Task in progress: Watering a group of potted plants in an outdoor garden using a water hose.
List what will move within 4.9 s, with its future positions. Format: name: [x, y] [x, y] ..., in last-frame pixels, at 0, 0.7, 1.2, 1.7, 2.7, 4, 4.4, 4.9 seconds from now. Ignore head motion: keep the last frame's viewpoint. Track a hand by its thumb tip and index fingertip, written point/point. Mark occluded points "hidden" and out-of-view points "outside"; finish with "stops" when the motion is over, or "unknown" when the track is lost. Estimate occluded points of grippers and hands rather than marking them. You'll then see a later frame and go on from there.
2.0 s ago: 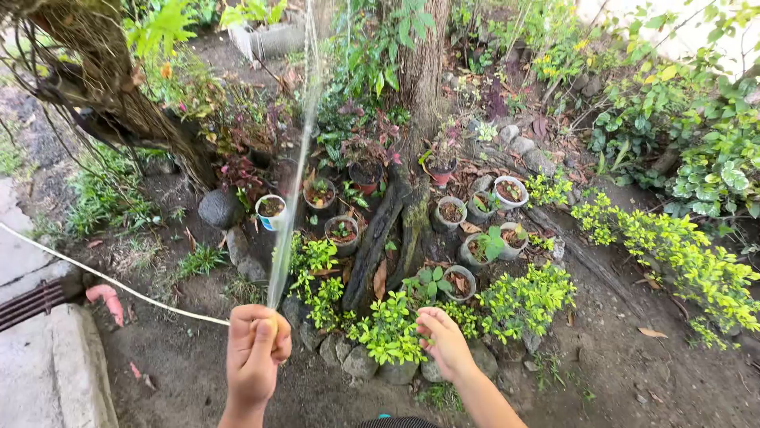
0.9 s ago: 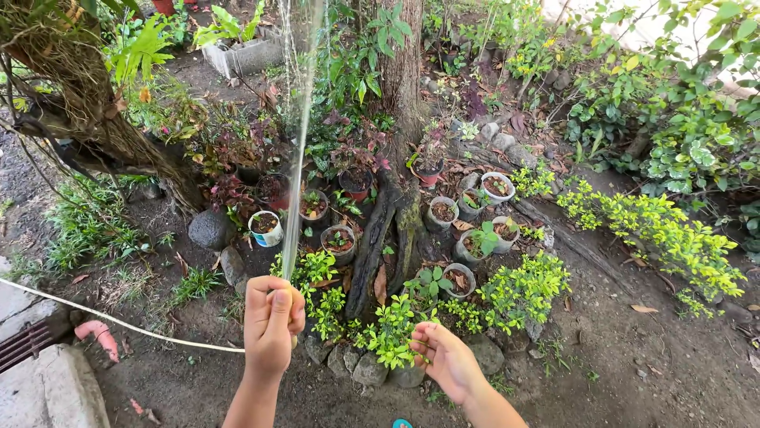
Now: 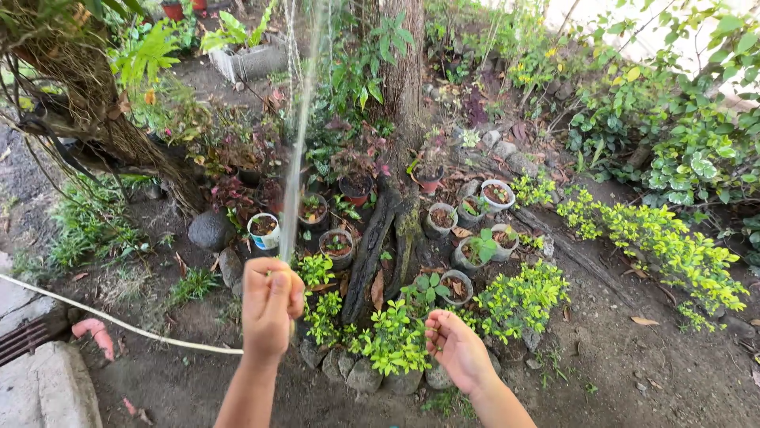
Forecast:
pale yellow garden hose: [286, 285] [274, 319] [273, 327] [287, 377] [308, 391] [392, 384] [391, 378] [376, 361]
left hand: [281, 275]/[283, 270] [259, 284]/[261, 280] [254, 289]/[256, 285] [282, 328]/[284, 328] [297, 355]/[300, 357] [378, 354]/[380, 357] [377, 346]/[378, 348] [381, 336]/[379, 338]
right hand: [445, 317]/[435, 317] [452, 318]/[443, 316] [450, 321]/[441, 319] [452, 337]/[442, 335] [457, 340]/[447, 341] [495, 297]/[487, 298] [500, 300]/[492, 302] [505, 298]/[497, 299]

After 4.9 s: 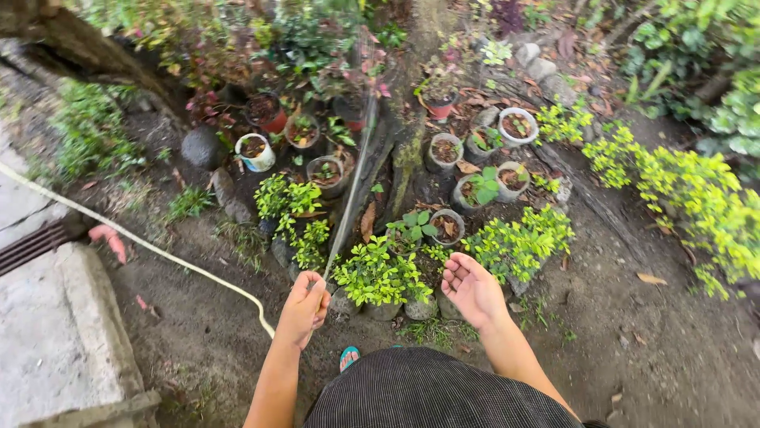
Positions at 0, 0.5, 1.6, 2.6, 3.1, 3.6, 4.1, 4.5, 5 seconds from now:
pale yellow garden hose: [313, 307] [309, 301] [284, 316] [274, 322] [278, 325] [286, 344] [286, 344] [283, 343] [290, 333]
left hand: [322, 283]/[321, 285] [315, 274]/[316, 276] [265, 283]/[270, 286] [250, 294]/[255, 296] [256, 298]/[260, 299] [271, 312]/[274, 314] [273, 312]/[276, 314] [267, 312]/[272, 315] [278, 302]/[280, 305]
right hand: [464, 257]/[456, 257] [457, 267]/[448, 265] [435, 244]/[426, 245] [428, 244]/[419, 247] [426, 245]/[418, 247] [426, 248]/[417, 250] stops

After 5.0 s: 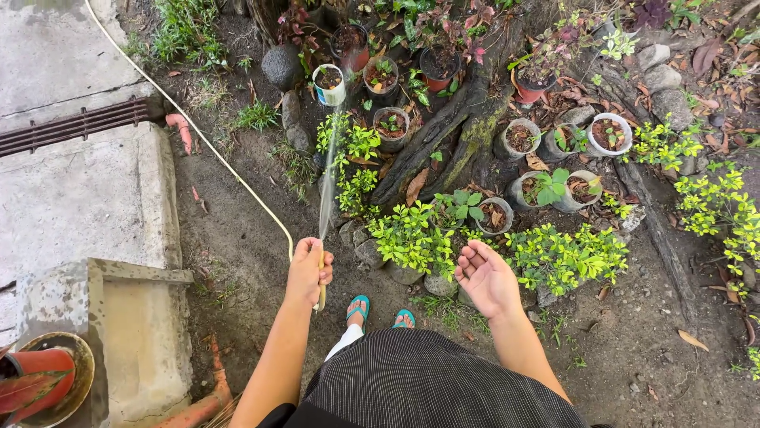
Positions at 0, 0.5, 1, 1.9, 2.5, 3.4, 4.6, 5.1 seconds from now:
pale yellow garden hose: [322, 273] [321, 273] [333, 279] [334, 272] [351, 270] [351, 276] [381, 295] [394, 310]
left hand: [319, 242]/[320, 245] [318, 240]/[320, 243] [335, 247]/[336, 252] [336, 240]/[337, 244] [359, 243]/[358, 248] [361, 251]/[360, 254] [394, 277]/[392, 278] [408, 293]/[405, 296]
right hand: [483, 246]/[472, 243] [485, 248]/[473, 245] [488, 248]/[476, 244] [494, 253]/[484, 251] [499, 254]/[488, 250] [498, 253]/[489, 251] [518, 272]/[510, 270] [540, 299]/[529, 294]

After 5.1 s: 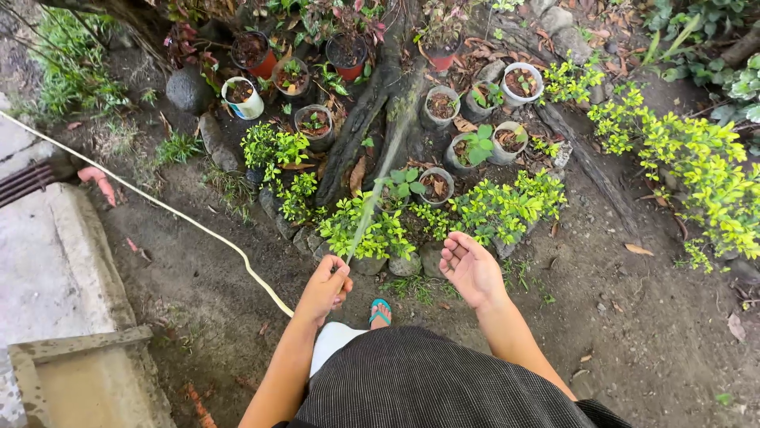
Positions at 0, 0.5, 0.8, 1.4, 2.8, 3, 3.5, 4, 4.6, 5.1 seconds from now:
pale yellow garden hose: [337, 288] [305, 323] [284, 337] [315, 346] [495, 366] [490, 361] [490, 354] [503, 358] [513, 362] [494, 359]
left hand: [346, 268]/[345, 271] [316, 303]/[314, 305] [284, 309]/[284, 311] [313, 316]/[312, 319] [506, 340]/[498, 339] [499, 336]/[492, 335] [499, 328]/[492, 329] [513, 332]/[506, 331] [521, 335]/[514, 335] [495, 330]/[490, 332]
right hand: [463, 236]/[453, 235] [429, 271]/[420, 270] [442, 298]/[433, 297] [497, 298]/[485, 296] [646, 324]/[633, 322] [635, 320]/[622, 317] [639, 317]/[625, 314] [650, 320]/[638, 317] [662, 325]/[650, 323] [665, 324]/[652, 322]

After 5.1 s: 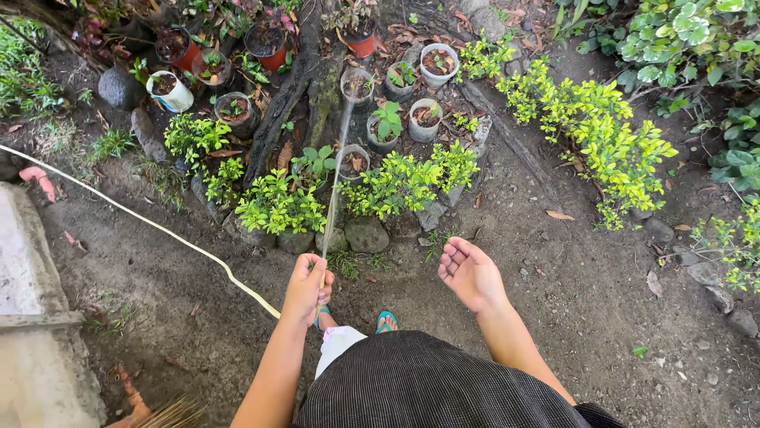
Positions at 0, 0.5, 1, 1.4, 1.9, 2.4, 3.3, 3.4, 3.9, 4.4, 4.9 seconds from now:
pale yellow garden hose: [322, 288] [326, 291] [321, 290] [321, 291] [329, 289] [319, 280] [303, 263] stops
left hand: [323, 261]/[321, 264] [326, 263]/[325, 268] [322, 262]/[321, 266] [323, 263]/[322, 267] [334, 271]/[332, 271] [323, 262]/[322, 262] [307, 242]/[307, 244] stops
right hand: [463, 241]/[453, 241] [461, 240]/[450, 240] [460, 242]/[450, 241] [455, 241]/[446, 241] [455, 240]/[447, 241] [461, 240]/[451, 239] [446, 229]/[436, 227] stops

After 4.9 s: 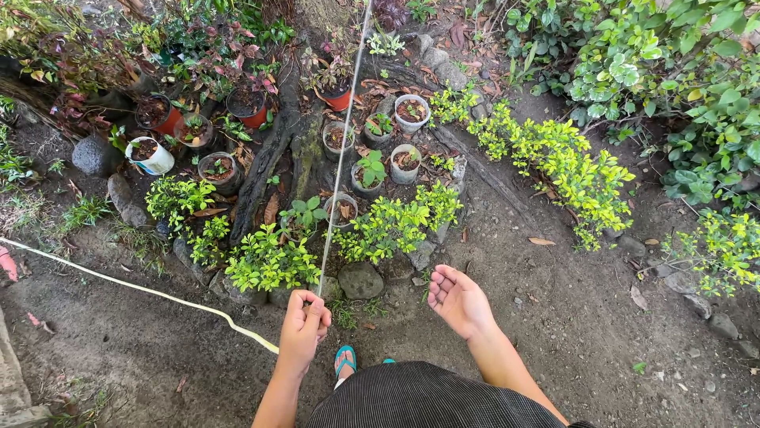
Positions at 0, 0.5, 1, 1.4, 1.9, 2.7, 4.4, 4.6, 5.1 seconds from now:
left hand: [319, 301]/[318, 303] [320, 302]/[319, 304] [332, 309]/[330, 311] stops

